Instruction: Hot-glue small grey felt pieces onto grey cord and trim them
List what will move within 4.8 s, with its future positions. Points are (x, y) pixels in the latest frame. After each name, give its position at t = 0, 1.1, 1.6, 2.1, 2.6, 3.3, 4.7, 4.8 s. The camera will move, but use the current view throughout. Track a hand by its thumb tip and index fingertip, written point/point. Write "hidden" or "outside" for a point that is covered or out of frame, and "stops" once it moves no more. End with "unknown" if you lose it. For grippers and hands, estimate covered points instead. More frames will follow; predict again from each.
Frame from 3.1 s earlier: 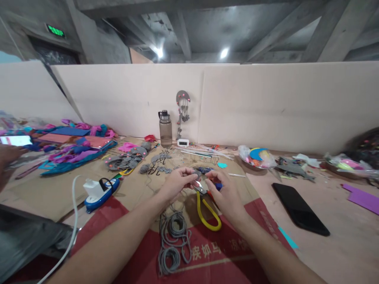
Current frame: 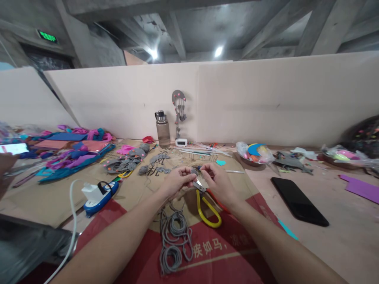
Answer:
right hand: (204, 171)/(201, 172) (201, 174)/(197, 174) (202, 172)/(200, 173) (197, 179)/(199, 181) (196, 176)/(200, 183) (196, 177)/(195, 176) (201, 173)/(200, 174) (202, 173)/(200, 173)

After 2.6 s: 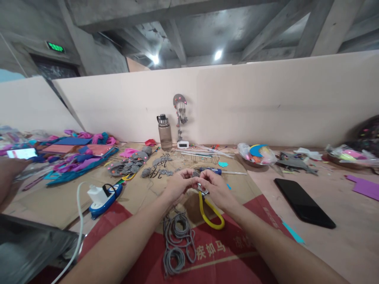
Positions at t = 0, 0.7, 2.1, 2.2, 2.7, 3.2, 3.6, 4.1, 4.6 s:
left hand: (200, 179)/(195, 178) (200, 176)/(195, 177) (201, 178)/(197, 182) (200, 176)/(196, 181) (201, 179)/(198, 182) (200, 176)/(197, 180) (201, 178)/(198, 180) (200, 179)/(197, 183) (195, 172)/(192, 177)
right hand: (198, 178)/(202, 184) (198, 179)/(197, 178) (203, 174)/(202, 176) (203, 174)/(202, 174) (203, 179)/(203, 177) (204, 174)/(205, 173) (204, 177)/(202, 178) (205, 180)/(204, 181) (206, 175)/(206, 176)

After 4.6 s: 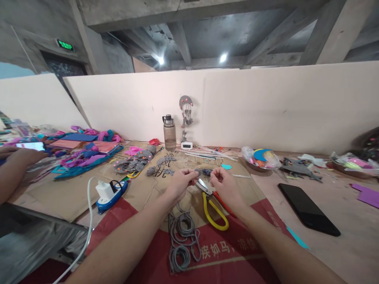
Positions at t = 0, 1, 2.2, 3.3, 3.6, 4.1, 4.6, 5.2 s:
scissors with yellow and red handles: (212, 202) (209, 183) (210, 183) (213, 181) stops
small grey felt piece: (198, 172) (185, 162) (187, 163) stops
left hand: (201, 173)/(198, 178) (187, 162)/(185, 166) (188, 164)/(188, 167) (191, 165)/(190, 169) (191, 165)/(191, 168) (190, 165)/(191, 168) (189, 165)/(188, 168) (188, 165)/(187, 169)
right hand: (212, 176)/(211, 178) (215, 185)/(207, 165) (214, 187)/(209, 173) (216, 184)/(211, 174) (217, 184)/(211, 172) (219, 183)/(212, 172) (221, 185)/(212, 173) (219, 186)/(211, 175)

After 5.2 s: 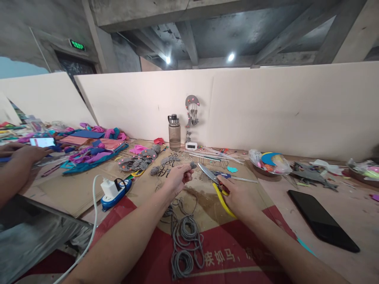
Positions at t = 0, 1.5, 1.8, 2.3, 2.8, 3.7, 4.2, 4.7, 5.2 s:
scissors with yellow and red handles: (219, 186) (219, 208) (219, 208) (216, 208) (218, 209) (223, 206) (278, 214) (284, 222) (284, 222)
small grey felt piece: (193, 165) (210, 176) (213, 179) (186, 159) (176, 159) (185, 181) stops
small turquoise cutout: hidden hidden hidden hidden hidden hidden hidden (240, 192) (224, 186)
left hand: (193, 166)/(191, 170) (210, 181)/(210, 172) (212, 184)/(213, 176) (188, 159)/(186, 162) (180, 160)/(175, 159) (186, 169)/(186, 170) (188, 170)/(188, 171) (192, 172)/(191, 173) (199, 175)/(197, 176)
right hand: (224, 189)/(216, 178) (214, 182)/(212, 182) (214, 182)/(215, 186) (213, 193)/(213, 192) (223, 211)/(218, 201) (228, 211)/(225, 202) (283, 213)/(279, 205) (242, 194)/(237, 193) unknown

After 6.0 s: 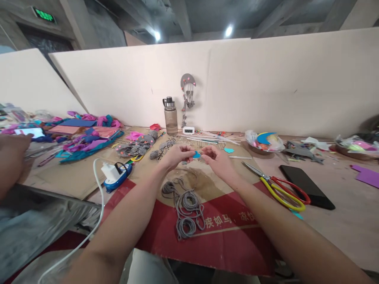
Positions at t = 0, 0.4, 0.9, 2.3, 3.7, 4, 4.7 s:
small grey felt piece: (184, 163) (184, 163) (180, 161) (205, 157) stops
small turquoise cutout: (197, 155) (179, 139) (177, 140) (201, 164) (205, 158) stops
left hand: (196, 153)/(194, 153) (178, 138)/(175, 140) (178, 139)/(176, 139) (206, 161)/(205, 162) (209, 161)/(206, 162) (208, 160)/(206, 164) (204, 158)/(203, 162)
right hand: (203, 156)/(202, 153) (205, 159)/(204, 159) (179, 167)/(176, 170) (210, 157)/(209, 160) (211, 156)/(210, 159) (210, 156)/(210, 159) (209, 157)/(210, 164)

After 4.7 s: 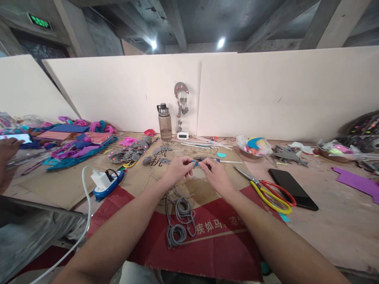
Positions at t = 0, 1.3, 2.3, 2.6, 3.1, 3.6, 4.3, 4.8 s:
small grey felt piece: (197, 162) hidden (176, 168) stops
small turquoise cutout: (196, 165) (186, 155) (181, 153) stops
blue hot glue gun: (216, 161) (212, 163) (206, 155) (204, 152) stops
left hand: (196, 164)/(195, 168) (187, 155)/(184, 157) (183, 153)/(180, 154) stops
right hand: (201, 163)/(202, 169) (213, 169)/(218, 167) unknown

